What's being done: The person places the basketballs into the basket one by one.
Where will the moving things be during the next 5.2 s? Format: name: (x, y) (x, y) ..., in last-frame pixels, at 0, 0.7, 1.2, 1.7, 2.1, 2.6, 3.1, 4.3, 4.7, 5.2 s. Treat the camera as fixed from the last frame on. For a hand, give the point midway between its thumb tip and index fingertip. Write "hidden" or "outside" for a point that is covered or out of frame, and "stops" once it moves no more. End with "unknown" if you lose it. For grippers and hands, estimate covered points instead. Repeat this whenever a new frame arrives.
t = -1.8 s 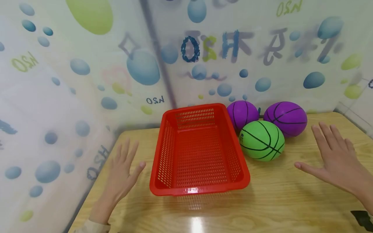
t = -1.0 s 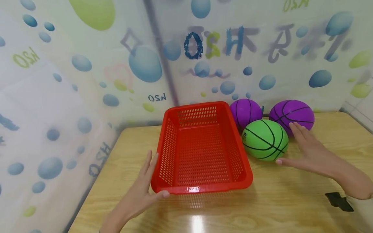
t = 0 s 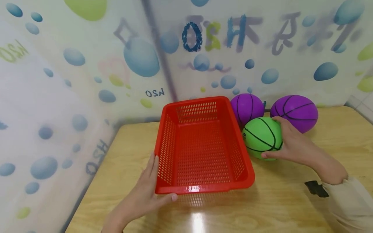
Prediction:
green basketball: (263, 137) (264, 133) (263, 122) (235, 138) (216, 159) (211, 159) (189, 157) stops
right hand: (265, 137) (265, 135) (269, 126) (241, 144) (217, 157) (215, 157) (217, 152) (223, 147) (245, 120) (248, 117)

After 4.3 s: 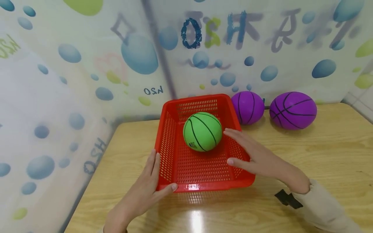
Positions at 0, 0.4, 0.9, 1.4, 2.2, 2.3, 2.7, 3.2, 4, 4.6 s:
purple basketball: (248, 107) (248, 107) (249, 108) (250, 110) stops
right hand: (224, 144) (245, 117) (248, 114) (248, 117) (250, 114) (250, 116) stops

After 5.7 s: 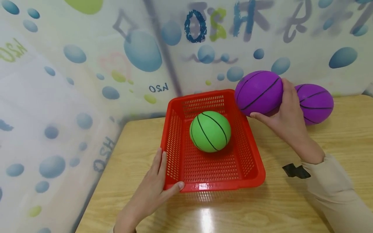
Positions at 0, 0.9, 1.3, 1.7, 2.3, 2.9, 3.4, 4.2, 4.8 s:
purple basketball: (259, 94) (229, 114) (227, 113) (226, 115) (225, 117) (223, 115) (215, 117) stops
right hand: (261, 98) (236, 114) (234, 116) (235, 117) (231, 120) (234, 120) (233, 122) (239, 118) (254, 111)

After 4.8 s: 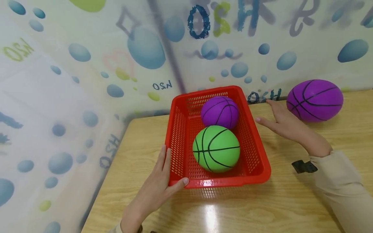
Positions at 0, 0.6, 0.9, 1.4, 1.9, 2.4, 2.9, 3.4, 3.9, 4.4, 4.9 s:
purple basketball: (315, 100) (315, 100) (315, 100) (326, 97) (311, 101) (301, 105) (292, 106) stops
right hand: (259, 108) (267, 108) (276, 102) (303, 90) (312, 92) (308, 90) (296, 96) stops

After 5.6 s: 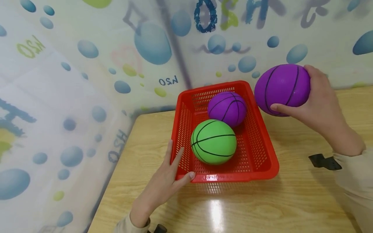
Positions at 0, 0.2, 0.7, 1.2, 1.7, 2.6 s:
purple basketball: (283, 90) (277, 91) (265, 95) (257, 102) (242, 116) (237, 116)
right hand: (286, 87) (278, 91) (265, 98) (258, 104) (242, 118) (248, 119)

